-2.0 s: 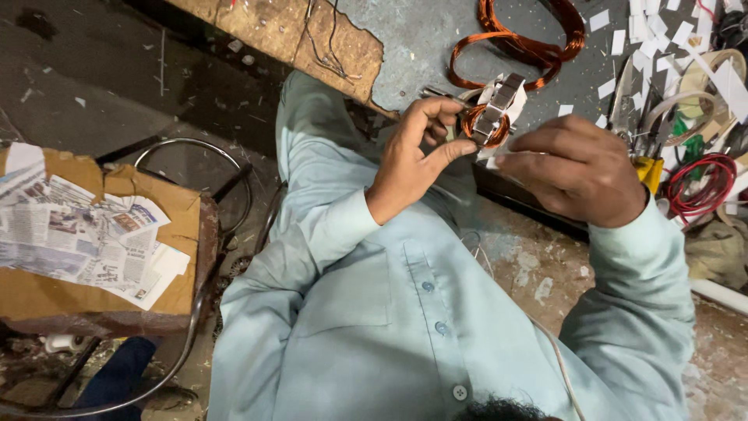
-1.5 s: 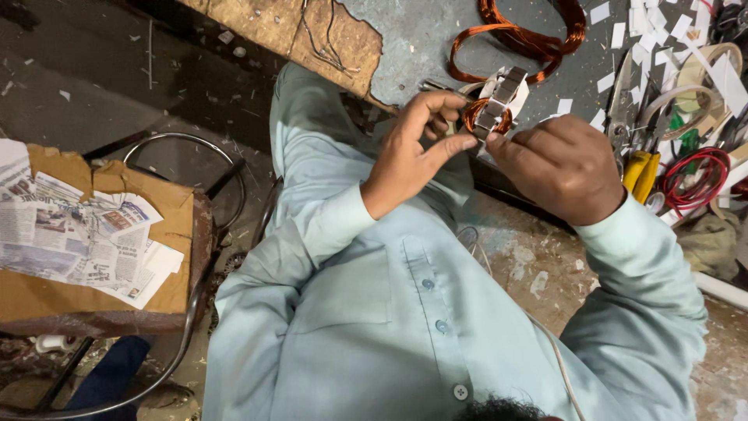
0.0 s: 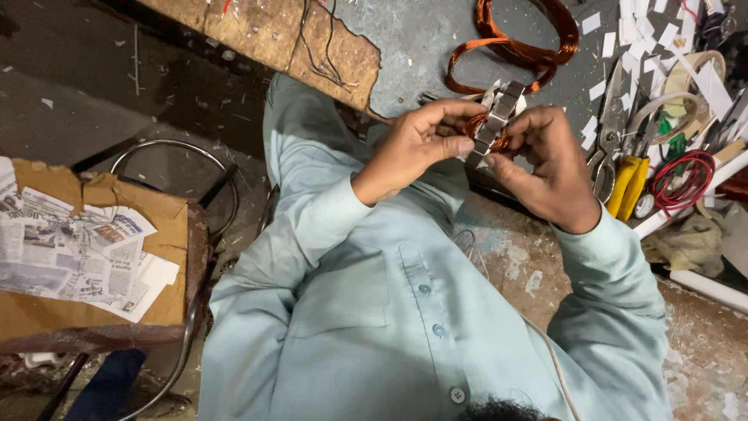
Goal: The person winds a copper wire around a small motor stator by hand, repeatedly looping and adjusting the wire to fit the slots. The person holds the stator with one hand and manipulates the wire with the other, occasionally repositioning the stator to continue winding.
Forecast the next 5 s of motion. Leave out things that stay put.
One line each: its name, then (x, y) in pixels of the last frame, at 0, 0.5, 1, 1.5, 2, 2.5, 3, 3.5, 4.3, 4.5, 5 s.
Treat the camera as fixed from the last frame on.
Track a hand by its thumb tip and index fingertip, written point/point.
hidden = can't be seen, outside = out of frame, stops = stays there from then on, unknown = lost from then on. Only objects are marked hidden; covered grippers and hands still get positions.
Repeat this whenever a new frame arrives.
left hand: (468, 145)/(480, 108) (454, 136)/(474, 111) (469, 133)/(465, 101) (460, 184)/(443, 104) (452, 171)/(450, 92) (467, 113)/(486, 91) (469, 114)/(479, 108) (465, 109)/(478, 106) (456, 127)/(473, 115) (465, 122)/(475, 114) (469, 112)/(463, 108)
right hand: (494, 163)/(517, 129) (505, 157)/(525, 135) (501, 139)/(514, 129) (467, 173)/(522, 83) (463, 164)/(497, 116) (509, 132)/(521, 117) (505, 136)/(512, 125) (509, 130)/(507, 130) (494, 162)/(507, 135) (489, 150)/(508, 132) (509, 121)/(509, 124)

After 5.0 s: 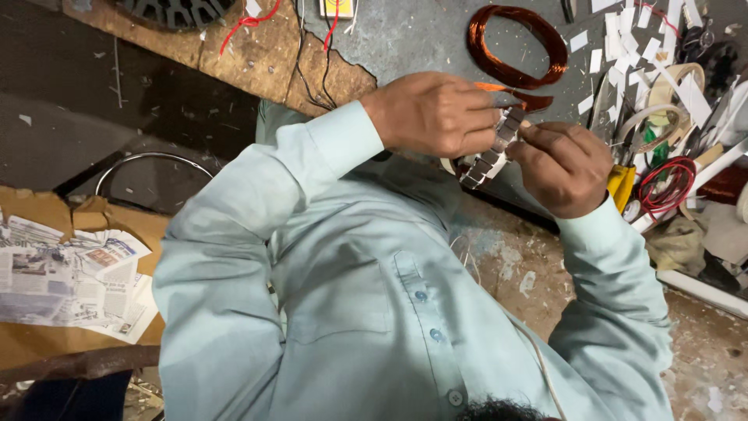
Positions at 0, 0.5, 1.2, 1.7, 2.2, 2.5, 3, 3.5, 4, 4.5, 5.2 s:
small motor stator with white insulation: (492, 149) (488, 147) (488, 144) (485, 147) (490, 151) (516, 146) (511, 143) (522, 150) (551, 161) stops
thin copper wire coil: (512, 96) (512, 96) (512, 96) (512, 96) (512, 96) (541, 95) (545, 78) (527, 42) (518, 81) (545, 83) (573, 95)
left hand: (477, 135)/(470, 130) (471, 135)/(466, 133) (472, 141)/(462, 139) (462, 132)/(464, 128) (465, 132)/(476, 129) (535, 87)/(523, 67) (536, 81)/(521, 66) (491, 67)/(492, 43) (486, 93)/(488, 10) (450, 89)/(467, 8) (522, 134)/(560, 104)
right hand: (516, 142)/(517, 146) (512, 149)/(510, 142) (500, 159)/(510, 143) (498, 162)/(509, 144) (508, 156)/(518, 147) (482, 206)/(552, 119) (456, 170)/(525, 118) (487, 185)/(545, 112) (543, 40)/outside (655, 35)/(614, 34) (706, 93)/(666, 91)

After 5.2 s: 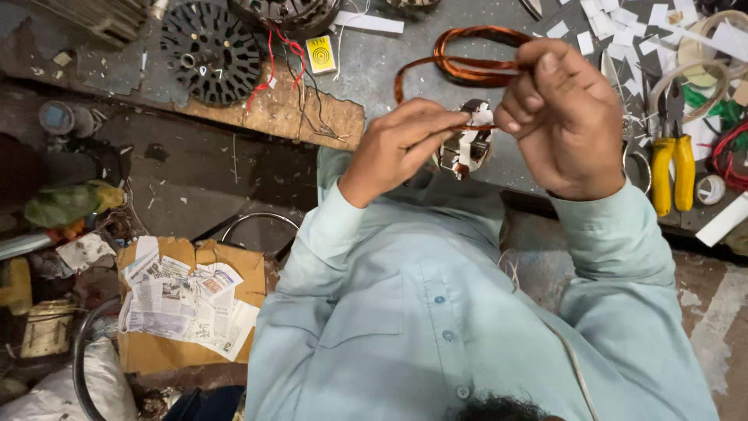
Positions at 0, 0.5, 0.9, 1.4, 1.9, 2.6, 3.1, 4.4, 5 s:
small motor stator with white insulation: (466, 139) (466, 139) (466, 139) (461, 147) (455, 143) (455, 148) (454, 147) (454, 149) (482, 147)
thin copper wire coil: (463, 94) (468, 103) (476, 123) (475, 125) (481, 144) (482, 147) (484, 146) (494, 151) (498, 158)
large metal scissors: (621, 123) (621, 123) (621, 123) (621, 123) (621, 123) (621, 123) (621, 123) hidden (623, 139)
left hand: (455, 135)/(467, 103) (441, 141)/(454, 123) (431, 151)/(435, 138) (431, 152)/(434, 140) (429, 165)/(439, 160) (428, 172)/(435, 161) (425, 143)/(423, 116) (439, 133)/(451, 109) (443, 129)/(461, 111)
right hand: (555, 57)/(525, 67) (558, 77)/(536, 89) (519, 195)/(529, 191) (468, 170)/(484, 174) (470, 185)/(470, 167) (476, 181)/(476, 172) (476, 175)/(482, 169) (577, 103)/(573, 103) (608, 187)/(634, 185)

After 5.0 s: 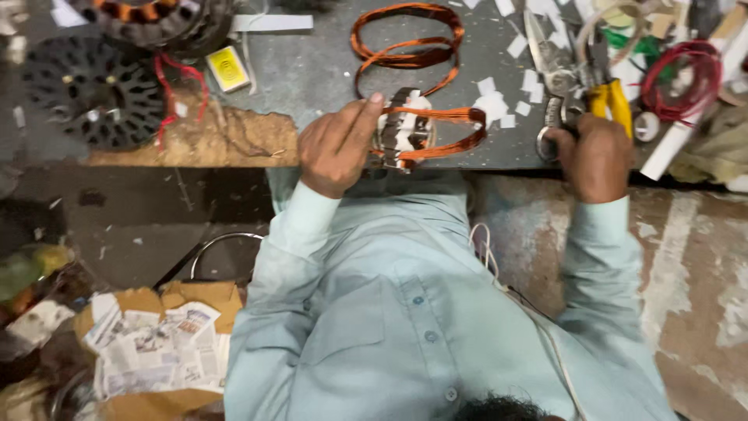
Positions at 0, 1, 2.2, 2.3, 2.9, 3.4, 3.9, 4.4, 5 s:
small motor stator with white insulation: (403, 129) (398, 135) (396, 139) (393, 138) (391, 138) (387, 138) (387, 138) (377, 139) (377, 139)
thin copper wire coil: (430, 132) (442, 137) (414, 137) (413, 136) (405, 141) (402, 144) (411, 148) (455, 141) (503, 134)
large metal scissors: (556, 87) (451, 208) (538, 95) stops
left hand: (365, 113)/(376, 91) (370, 121)/(379, 105) (366, 120)/(379, 95) (367, 123)/(379, 99) (371, 130)/(371, 113) (373, 158)/(369, 117) (387, 168)/(380, 124) (470, 165)/(454, 116) (435, 163)/(428, 122)
right hand: (549, 138)/(573, 132) (529, 238)/(473, 269) (416, 138)/(416, 108) (412, 125)/(410, 105) (415, 140)/(412, 124) (408, 148)/(401, 132) (435, 167)/(424, 143) (503, 135)/(494, 141) (533, 133)/(517, 149)

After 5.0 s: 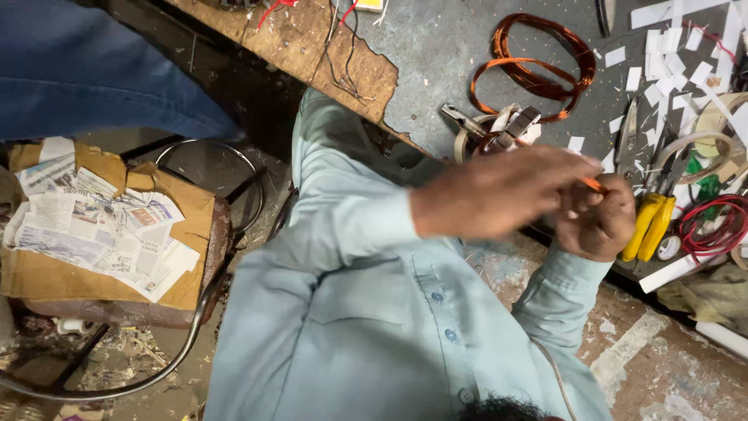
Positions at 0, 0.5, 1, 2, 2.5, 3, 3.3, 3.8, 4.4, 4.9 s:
small motor stator with white insulation: (505, 134) (505, 134) (505, 134) (519, 130) (520, 136) (515, 134) (523, 133) (520, 139) (512, 134) (509, 134)
thin copper wire coil: (590, 184) (543, 176) (562, 207) (516, 200) (498, 187) (512, 148) (537, 145) (539, 156) (518, 146) (514, 148)
left hand: (551, 187)/(586, 147) (466, 94)/(485, 90) (559, 187)/(594, 162) (479, 209)/(492, 200) (467, 169)/(485, 159) (474, 129)/(493, 112) (488, 124)/(513, 99) (484, 137)/(517, 114) (494, 128)/(512, 114) (494, 121)/(502, 109)
right hand: (623, 197)/(594, 203) (612, 200)/(582, 202) (593, 214)/(578, 197) (504, 174)/(512, 159) (502, 170)/(512, 163) (521, 170)/(525, 163) (535, 173)/(559, 139) (560, 162)/(574, 161) (530, 150)/(539, 128) (535, 139)/(537, 132)

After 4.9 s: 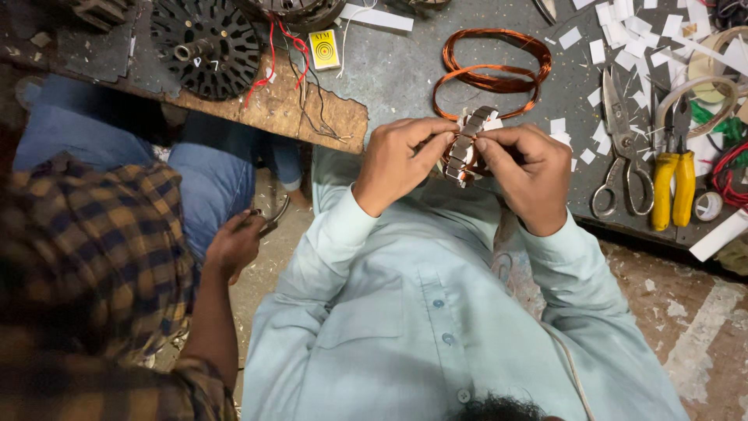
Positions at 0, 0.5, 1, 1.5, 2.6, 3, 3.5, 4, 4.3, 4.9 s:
small motor stator with white insulation: (471, 145) (485, 143) (478, 141) (478, 141) (480, 151) (477, 150) (475, 144) (498, 133) stops
thin copper wire coil: (470, 157) (486, 158) (504, 174) (457, 164) (459, 173) (455, 173) (470, 153) (480, 143) stops
left hand: (445, 139)/(449, 126) (473, 162)/(477, 119) (484, 165)/(504, 121) (490, 209)/(499, 193) (435, 177)/(440, 164) (434, 170)/(448, 164) (445, 155)/(451, 140) (414, 168)/(397, 118) (404, 195)/(392, 171) (490, 206)/(504, 187)
right hand: (485, 144)/(486, 137) (502, 167)/(499, 160) (530, 173)/(524, 162) (485, 185)/(498, 158) (480, 189)/(482, 179) (481, 189)/(479, 178) (485, 165)/(494, 161) (578, 166)/(584, 161) (524, 198)/(543, 175) (505, 205)/(511, 191)

